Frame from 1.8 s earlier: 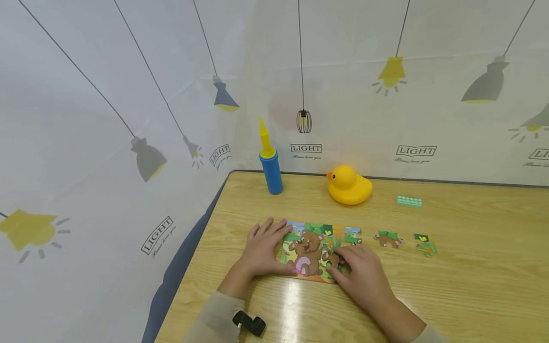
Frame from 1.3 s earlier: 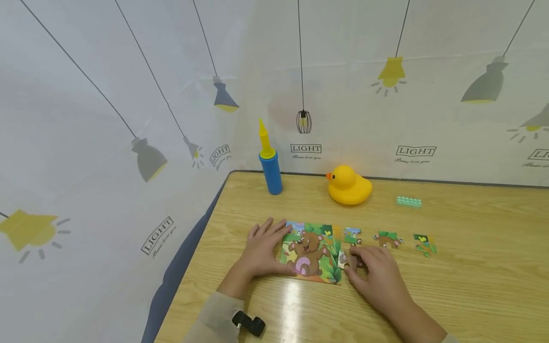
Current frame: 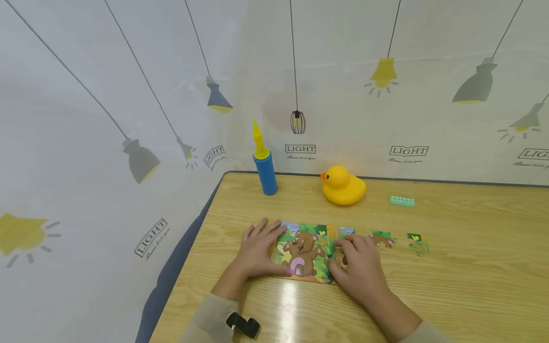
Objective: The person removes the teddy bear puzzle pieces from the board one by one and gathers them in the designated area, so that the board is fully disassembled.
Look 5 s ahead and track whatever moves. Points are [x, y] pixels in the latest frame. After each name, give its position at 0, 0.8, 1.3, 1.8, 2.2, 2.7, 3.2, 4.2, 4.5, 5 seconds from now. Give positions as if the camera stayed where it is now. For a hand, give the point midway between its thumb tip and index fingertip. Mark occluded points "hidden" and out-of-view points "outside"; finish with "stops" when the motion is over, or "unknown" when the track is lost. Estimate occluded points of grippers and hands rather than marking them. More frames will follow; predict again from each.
right hand: [331, 248] [301, 244] [300, 242] [301, 243] [301, 244] [301, 244] [300, 244] [301, 255] [298, 253] [295, 255]

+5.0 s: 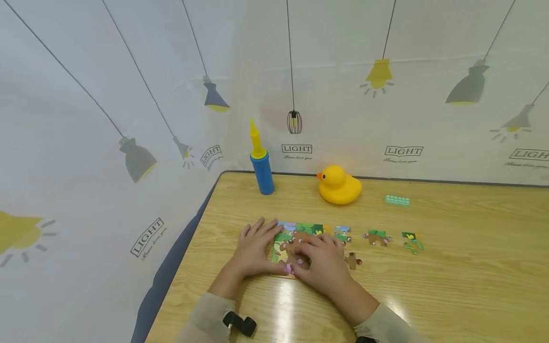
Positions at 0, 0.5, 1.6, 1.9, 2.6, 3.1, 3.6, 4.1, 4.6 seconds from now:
brown puzzle piece with bear face: [299, 251] [300, 250] [303, 249] [305, 250] [306, 249] [304, 252] [304, 253] [306, 255] [311, 260]
right hand: [292, 254] [295, 246] [297, 258] [297, 250] [299, 249] [298, 247] [302, 248] [306, 250] [310, 256]

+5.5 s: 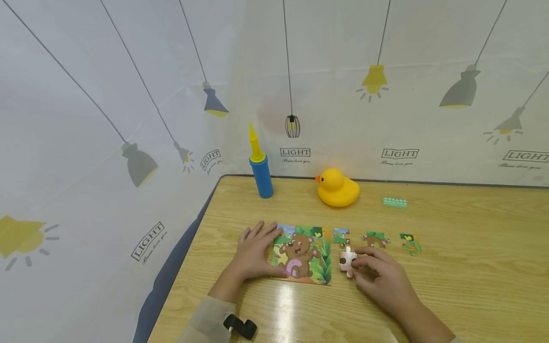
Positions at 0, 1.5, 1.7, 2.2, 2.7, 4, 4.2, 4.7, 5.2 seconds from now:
brown puzzle piece with bear face: [349, 261] [381, 264] stops
right hand: [350, 265] [379, 265] [378, 262] [346, 256] [321, 255] [310, 250] stops

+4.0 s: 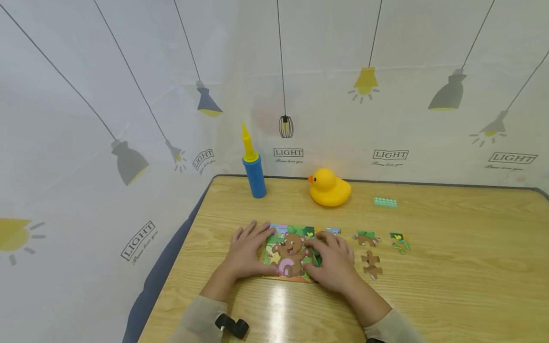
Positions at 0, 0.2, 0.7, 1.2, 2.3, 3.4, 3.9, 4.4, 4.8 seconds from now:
puzzle piece with bear paw and green leaves: [312, 253] [312, 254] [313, 253] [313, 252] [312, 255] [337, 257] [369, 254] [397, 260] [402, 265]
right hand: [303, 249] [302, 250] [302, 251] [302, 250] [305, 247] [331, 253] [366, 249] [392, 253] [398, 259]

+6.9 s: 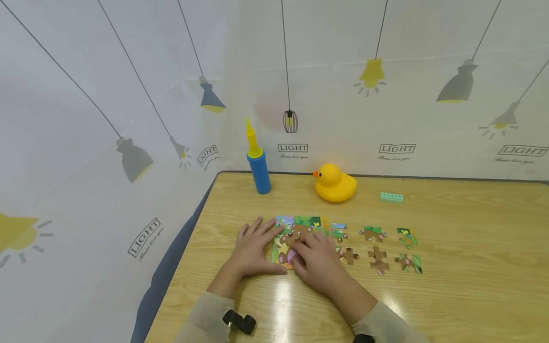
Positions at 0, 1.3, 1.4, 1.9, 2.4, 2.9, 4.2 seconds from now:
corner puzzle piece with bear foot: [283, 258] [285, 255] [286, 255] [285, 256] [285, 257] [285, 256] [317, 267]
right hand: [290, 246] [282, 246] [282, 246] [283, 246] [283, 247] [284, 247] [314, 261]

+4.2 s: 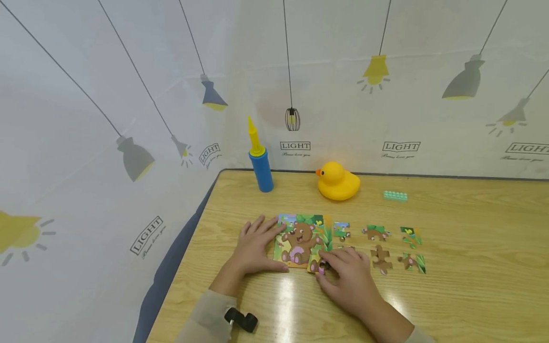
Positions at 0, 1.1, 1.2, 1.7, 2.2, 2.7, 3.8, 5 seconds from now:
corner puzzle piece with bear foot: [319, 266] [352, 272] [352, 272] [354, 277] [354, 278] [352, 280] hidden hidden
right hand: [316, 260] [349, 266] [349, 267] [349, 271] [350, 277] [347, 278] [299, 252] [301, 252]

